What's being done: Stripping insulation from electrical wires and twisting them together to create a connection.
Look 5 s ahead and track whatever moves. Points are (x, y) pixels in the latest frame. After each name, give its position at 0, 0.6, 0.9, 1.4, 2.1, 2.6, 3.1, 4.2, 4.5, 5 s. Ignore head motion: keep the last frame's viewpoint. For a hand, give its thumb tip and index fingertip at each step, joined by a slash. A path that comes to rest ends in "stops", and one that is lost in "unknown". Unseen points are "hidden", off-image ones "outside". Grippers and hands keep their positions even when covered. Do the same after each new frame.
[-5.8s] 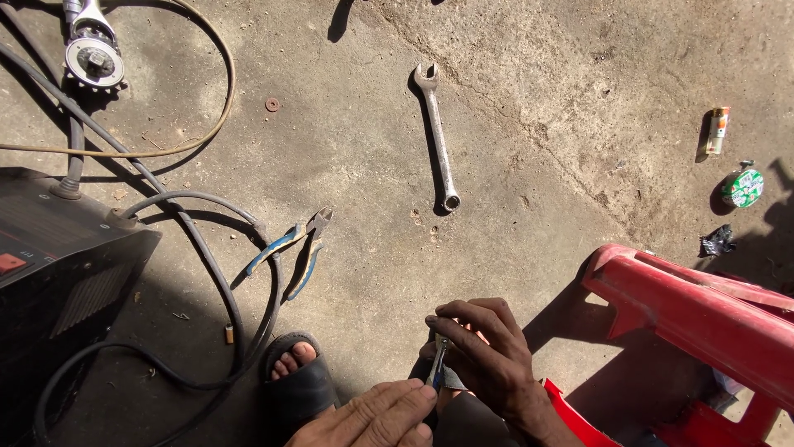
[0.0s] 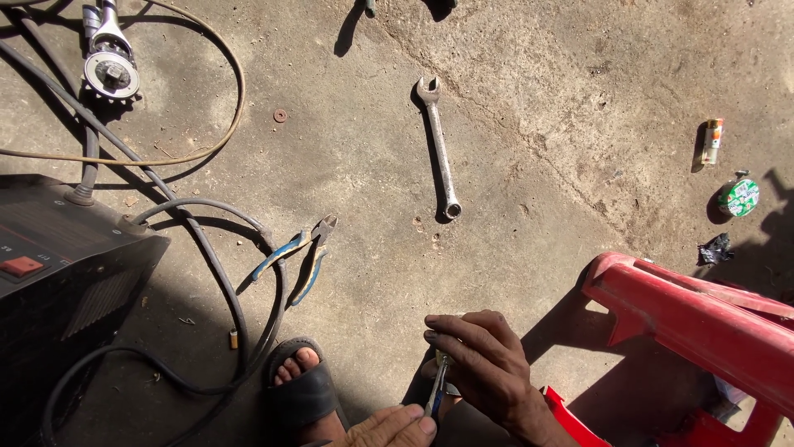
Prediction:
long thin metal rod: (427, 413) (417, 440) (388, 441) (359, 437) (362, 439) (329, 437) (193, 352) (271, 328) (266, 320) (266, 320)
pale plastic connector with blue wire: (443, 355) (444, 338) (444, 351) (432, 356) (431, 355) (420, 346) (409, 337) (371, 280) (381, 286) (381, 286)
small metal wire terminal: hidden hidden hidden hidden hidden hidden hidden (448, 348) (442, 364) (430, 374)
left hand: outside/(428, 424) outside/(400, 420) (399, 438)/(396, 403) (424, 390)/(418, 374) (413, 383)/(419, 368) (411, 366)/(415, 352) (372, 343)/(373, 339) (344, 295)/(360, 291) (391, 360)/(397, 334) (421, 380)/(423, 365)
right hand: (433, 353)/(428, 338) (425, 343)/(428, 315) (418, 359)/(426, 330) (428, 359)/(416, 334) (426, 352)/(414, 335) (416, 353)/(409, 336) (420, 359)/(434, 300) (449, 361)/(456, 346) (448, 370)/(448, 357) (440, 379)/(437, 365)

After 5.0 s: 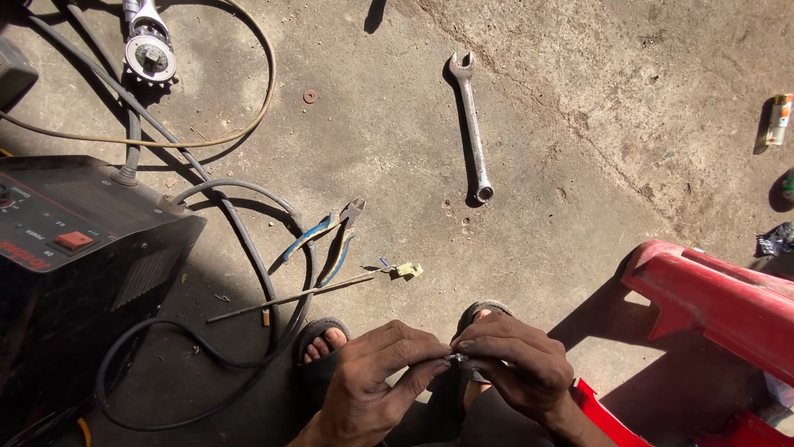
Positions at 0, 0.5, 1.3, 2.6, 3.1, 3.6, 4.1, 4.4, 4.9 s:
blue-handled cutting pliers: (339, 223) (339, 223) (339, 223) (339, 223) (339, 223) (353, 227) (380, 378) (396, 379) (396, 377)
small metal wire terminal: (457, 358) (455, 360) (456, 362) (456, 370) (469, 329) (490, 284) (480, 342) (487, 349) (484, 348)
left hand: (447, 363)/(450, 348) (442, 364)/(447, 351) (443, 364)/(442, 353) (433, 376)/(439, 364) (465, 327)/(465, 327) (352, 243)/(351, 216) (372, 388)/(353, 373) (339, 334)/(362, 372) (363, 370)/(367, 372)
right hand: (467, 363)/(464, 349) (466, 364)/(462, 354) (463, 365)/(460, 358) (455, 389)/(458, 364) (478, 335)/(472, 330) (508, 276)/(496, 288) (486, 344)/(475, 347) (492, 360)/(481, 348) (488, 359)/(478, 347)

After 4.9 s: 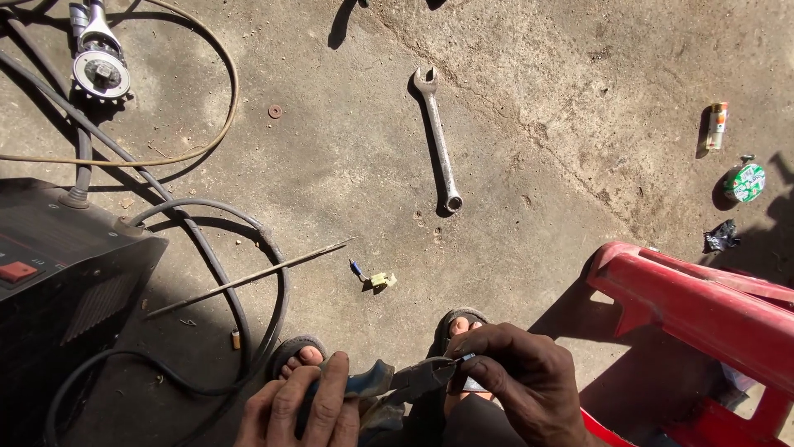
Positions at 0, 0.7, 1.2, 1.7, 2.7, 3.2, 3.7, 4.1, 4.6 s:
small metal wire terminal: (464, 358) (452, 355) (451, 353) (449, 356) (444, 355) (456, 349) (458, 354) (459, 350) (456, 357)
left hand: (345, 388)/(348, 390) (342, 390)/(345, 418) (346, 388)/(342, 400) (338, 390)/(341, 407) (397, 434)/(387, 424) (379, 390)/(350, 407) (350, 391)/(354, 416) (353, 382)/(348, 389) (401, 430)/(367, 428)
right hand: (469, 368)/(458, 357) (465, 363)/(452, 356) (459, 355)/(452, 352) (459, 359)/(451, 353) (454, 355)/(443, 353) (458, 357)/(445, 357) stops

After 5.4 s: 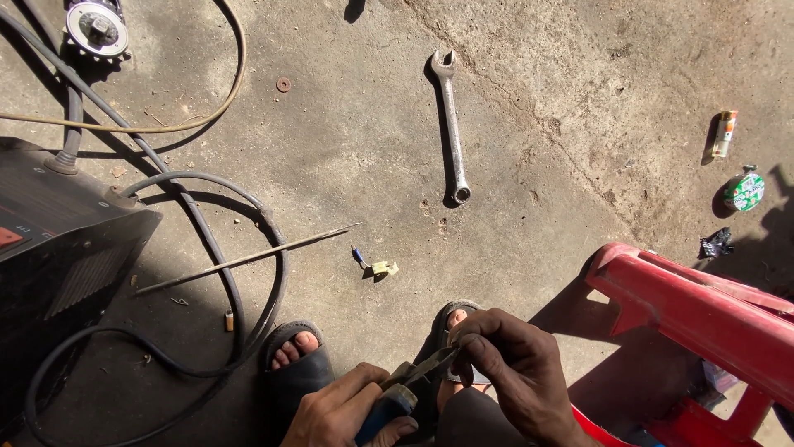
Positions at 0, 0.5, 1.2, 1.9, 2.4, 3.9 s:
blue-handled cutting pliers: (397, 390) (391, 375) (385, 380) (385, 381) (381, 370) (371, 390)
small metal wire terminal: (457, 344) (459, 335) (458, 348) (452, 340) (450, 329) (448, 377)
left hand: (417, 417)/(394, 397) (409, 398)/(393, 361) (361, 374)/(355, 390) (352, 369)/(349, 338) (358, 361)/(346, 343) (348, 378)/(356, 338)
right hand: (467, 339)/(457, 353) (470, 332)/(455, 337) (472, 343)/(460, 343) (466, 344)/(454, 341) (463, 333)/(451, 330) (444, 357)/(449, 385)

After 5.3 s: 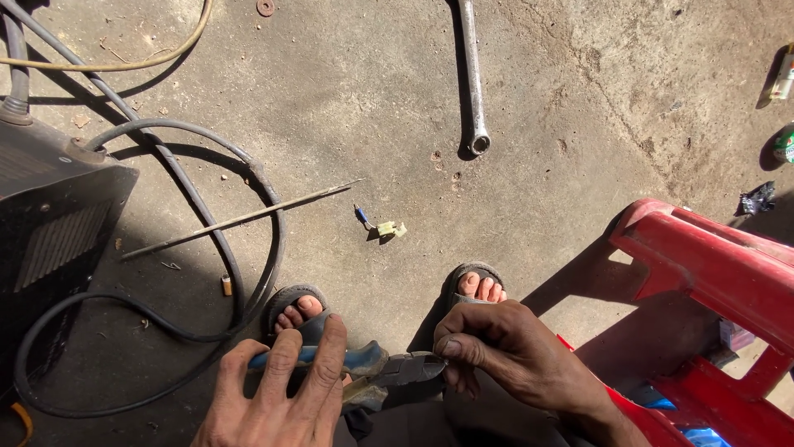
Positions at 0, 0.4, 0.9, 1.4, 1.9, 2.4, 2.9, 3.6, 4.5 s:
blue-handled cutting pliers: (365, 376) (365, 375) (367, 382) (371, 354) (387, 354) (387, 361) (384, 366) (382, 367) (375, 366)
small metal wire terminal: (444, 360) (442, 357) (445, 361) (458, 335) (469, 328) (461, 336) (458, 340) (451, 334) (456, 317)
left hand: (349, 373)/(340, 325) (346, 370)/(338, 321) (323, 363)/(326, 348) (342, 333)/(348, 339) (359, 334)/(361, 334) (359, 341)/(359, 337) (358, 349)/(357, 334) (355, 349)/(343, 356) (341, 356)/(339, 337)
right hand: (443, 341)/(448, 361) (436, 339)/(440, 361) (439, 345)/(441, 360) (471, 302)/(450, 292) (476, 309)/(462, 313) (467, 326)/(451, 321) (464, 327)/(452, 329) (459, 323)/(447, 321) (463, 327)/(465, 303)

